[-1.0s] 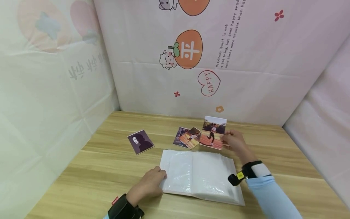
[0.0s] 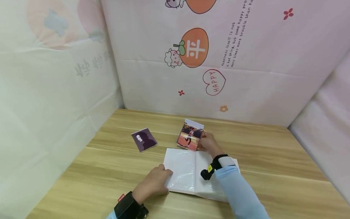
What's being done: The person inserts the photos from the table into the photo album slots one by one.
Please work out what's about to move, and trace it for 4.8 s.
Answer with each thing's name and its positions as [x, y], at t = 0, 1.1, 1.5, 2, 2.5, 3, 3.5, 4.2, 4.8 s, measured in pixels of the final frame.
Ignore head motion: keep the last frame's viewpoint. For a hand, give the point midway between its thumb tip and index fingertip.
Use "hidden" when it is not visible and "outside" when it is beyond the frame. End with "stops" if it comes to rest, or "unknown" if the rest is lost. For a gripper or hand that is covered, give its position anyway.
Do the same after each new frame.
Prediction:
photo of a runner on a red track: [190, 135] [189, 134] [188, 135] [189, 134] [187, 134] [187, 137] [187, 138] [186, 138] [185, 143]
right hand: [202, 140] [199, 140] [200, 140] [200, 140] [199, 141] [199, 141] [198, 135] [198, 131] [196, 136]

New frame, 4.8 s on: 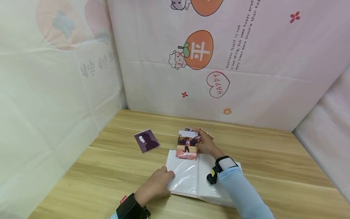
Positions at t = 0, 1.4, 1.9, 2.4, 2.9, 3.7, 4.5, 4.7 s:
photo of a runner on a red track: [188, 145] [185, 161] [183, 169] stops
right hand: [199, 138] [197, 150] [197, 154] [197, 155] [200, 152] [228, 168] [230, 173] [231, 174]

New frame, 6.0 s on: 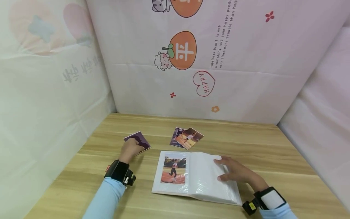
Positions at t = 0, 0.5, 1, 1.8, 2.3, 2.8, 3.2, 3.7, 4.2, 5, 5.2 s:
dark purple portrait photo: [137, 143] [137, 143] [137, 144] [139, 144] [140, 143] [145, 141] [154, 139] [175, 145] [185, 152] [191, 157] [192, 158]
left hand: [144, 148] [137, 146] [136, 148] [135, 148] [133, 148] [140, 145] [149, 142] [168, 147] [179, 153] [183, 158] [184, 158]

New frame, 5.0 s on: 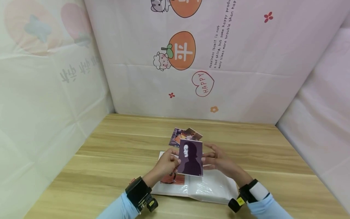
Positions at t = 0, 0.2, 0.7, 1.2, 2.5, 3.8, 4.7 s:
dark purple portrait photo: [190, 158] [192, 158] [192, 159] [203, 150] [209, 137] [211, 137] [208, 140]
left hand: [183, 158] [184, 159] [184, 159] [187, 175] [197, 191] stops
right hand: [208, 151] [206, 151] [206, 151] [218, 144] [224, 134] [225, 135] [223, 137]

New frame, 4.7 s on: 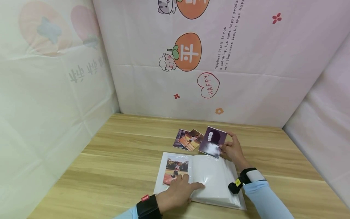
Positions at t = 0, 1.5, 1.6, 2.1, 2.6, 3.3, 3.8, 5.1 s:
dark purple portrait photo: [213, 142] [209, 145] [208, 147] [209, 148] [208, 155] [208, 165] [207, 171] [208, 173]
right hand: [228, 139] [222, 138] [220, 139] [220, 140] [217, 146] [216, 152] [215, 154] [224, 162]

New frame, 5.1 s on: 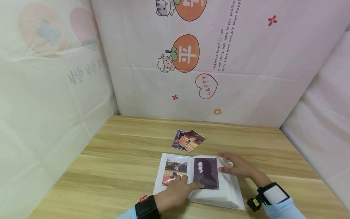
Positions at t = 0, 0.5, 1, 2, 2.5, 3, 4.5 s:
white plastic photo album page: [208, 177] [208, 177] [208, 177] [208, 177] [208, 177] [209, 176] [193, 168]
left hand: [199, 194] [199, 194] [200, 194] [208, 194] [215, 194] [215, 193] [190, 171]
right hand: [222, 162] [226, 172] [226, 174] stops

